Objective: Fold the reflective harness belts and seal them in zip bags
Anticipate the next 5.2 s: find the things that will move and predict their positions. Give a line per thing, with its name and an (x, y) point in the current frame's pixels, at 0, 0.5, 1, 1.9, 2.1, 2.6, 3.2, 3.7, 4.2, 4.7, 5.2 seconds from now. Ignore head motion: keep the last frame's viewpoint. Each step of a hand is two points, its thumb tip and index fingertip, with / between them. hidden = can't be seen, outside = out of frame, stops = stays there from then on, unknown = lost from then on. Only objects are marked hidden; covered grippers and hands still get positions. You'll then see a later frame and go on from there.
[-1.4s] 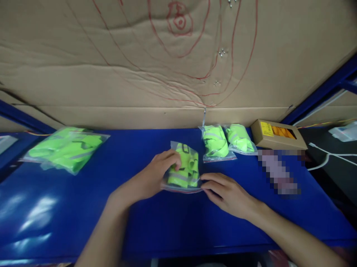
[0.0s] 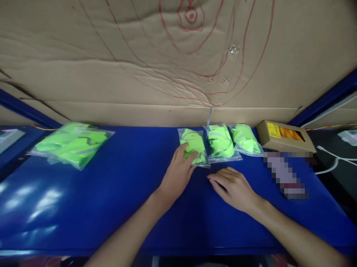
neon reflective harness belt: (78, 146) (78, 146) (78, 146) (181, 218) (181, 219) (181, 221) (175, 224) (177, 220) (179, 220) (174, 213) (178, 216)
clear zip bag: (80, 146) (80, 146) (80, 145) (185, 215) (185, 216) (185, 218) (181, 227) (182, 224) (183, 222) (182, 217) (183, 218)
left hand: (192, 163)/(199, 154) (179, 144)/(177, 130) (97, 157)/(85, 146) (168, 231)/(146, 197) (169, 230)/(149, 200) (167, 231)/(152, 202) (194, 239)/(193, 237) (199, 237)/(200, 240) (197, 246)/(201, 255) (174, 232)/(177, 246) (203, 235)/(206, 238)
right hand: (213, 181)/(208, 181) (215, 179)/(209, 178) (214, 183)/(209, 180) (205, 201)/(201, 195) (205, 202)/(203, 200) (205, 205)/(207, 204) (207, 227)/(207, 219) (205, 235)/(205, 230) (206, 231)/(213, 233) (203, 213)/(209, 216) (196, 230)/(195, 228)

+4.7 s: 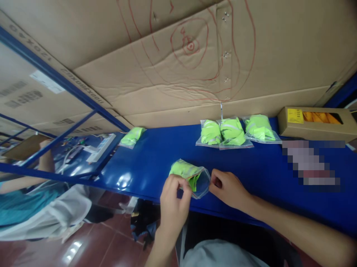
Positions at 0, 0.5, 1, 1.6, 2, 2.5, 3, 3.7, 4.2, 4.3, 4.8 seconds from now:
neon reflective harness belt: (186, 174) (189, 176) (194, 182) (198, 182) (194, 184) (198, 174) (211, 163) (208, 165) stops
clear zip bag: (191, 177) (192, 178) (198, 183) (202, 181) (200, 183) (188, 175) (144, 163) (166, 139) (182, 136) (181, 134) (162, 137)
left hand: (184, 183)/(186, 191) (204, 191)/(207, 194) (179, 173)/(179, 167) (185, 186)/(178, 171) (181, 188)/(173, 175) (172, 175)/(165, 168) (130, 167)/(121, 167) (155, 141)/(154, 140) (184, 146)/(179, 135) (187, 151)/(186, 142) (192, 141)/(193, 139)
right hand: (211, 184)/(215, 187) (201, 189)/(203, 193) (204, 186)/(212, 191) (205, 185)/(202, 173) (203, 192)/(199, 175) (207, 175)/(207, 167) (220, 155)/(221, 151) (217, 158)/(217, 155) stops

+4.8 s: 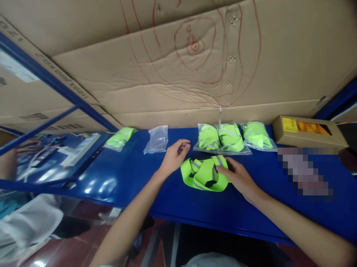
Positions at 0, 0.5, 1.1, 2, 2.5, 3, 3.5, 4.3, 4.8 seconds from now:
zip bag packed with a neon harness: (208, 138) (208, 136) (218, 124) (222, 136) (219, 134) stops
neon reflective harness belt: (205, 174) (204, 172) (204, 176) (205, 176) (206, 171) (207, 169) (205, 165) (203, 164) (204, 157)
left hand: (190, 146)/(190, 143) (202, 141)/(199, 134) (214, 130)/(210, 122) (217, 143)/(215, 140) (198, 160)/(205, 155) (203, 160)/(204, 153) (199, 152)/(199, 153) (195, 153)/(197, 145) (182, 144)/(184, 140)
right hand: (216, 166)/(215, 163) (216, 166)/(215, 163) (215, 168)/(215, 166) (216, 168)/(215, 167) (220, 160)/(217, 157) (219, 158)/(219, 153) (215, 167)/(220, 150) (216, 169)/(220, 150) (220, 165)/(226, 153)

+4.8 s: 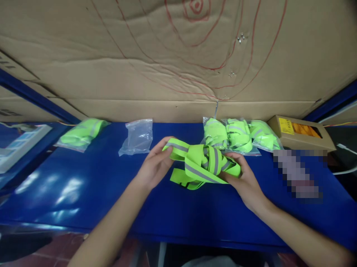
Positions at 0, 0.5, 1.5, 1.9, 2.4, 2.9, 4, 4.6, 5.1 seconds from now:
neon reflective harness belt: (201, 164) (208, 169) (198, 165) (193, 164) (202, 173) (206, 166) (210, 159) (201, 164) (202, 165)
left hand: (175, 148)/(176, 141) (187, 154)/(183, 147) (187, 158)/(183, 146) (187, 160)/(180, 144) (191, 176)/(187, 158) (181, 161)/(183, 150) (185, 171)/(189, 158) (205, 177)/(204, 157) (199, 180)/(200, 158)
right hand: (219, 172)/(225, 157) (225, 172)/(229, 161) (220, 170)/(226, 159) (216, 173)/(220, 156) (222, 172)/(222, 156) (237, 156)/(237, 149) (240, 157)/(245, 159) (235, 163)/(236, 170) (242, 159)/(240, 162)

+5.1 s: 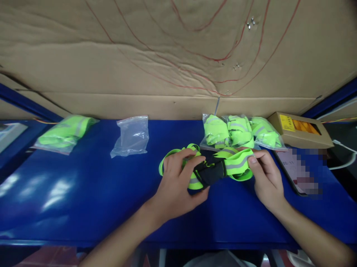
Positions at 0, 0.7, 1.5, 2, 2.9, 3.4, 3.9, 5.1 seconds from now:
neon reflective harness belt: (206, 166) (207, 177) (208, 184) (209, 173) (178, 161) (199, 151) (209, 163) (106, 223)
left hand: (203, 182)/(204, 160) (195, 186)/(194, 160) (170, 175)/(166, 148) (177, 164)/(164, 145) (143, 164)/(127, 141) (129, 147)/(133, 133) (169, 157)/(172, 147) unknown
right hand: (249, 159)/(246, 163) (227, 192)/(225, 160) (242, 168)/(234, 159) (238, 168)/(234, 155) (220, 174)/(216, 170) (266, 140)/(265, 137) (269, 159)/(263, 168) (176, 213)/(166, 203)

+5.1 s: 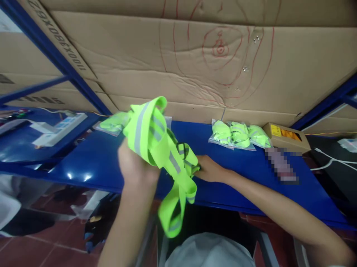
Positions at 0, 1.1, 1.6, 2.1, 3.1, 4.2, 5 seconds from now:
neon reflective harness belt: (165, 156) (183, 141) (196, 130) (188, 142) (185, 155) (189, 151) (200, 148)
left hand: (140, 123)/(148, 121) (127, 156)/(145, 145) (152, 156)/(153, 155) (158, 165)/(165, 156) (182, 192)/(188, 171) (178, 142)/(178, 136) (190, 144)/(185, 132)
right hand: (192, 174)/(186, 166) (226, 96)/(230, 88) unknown

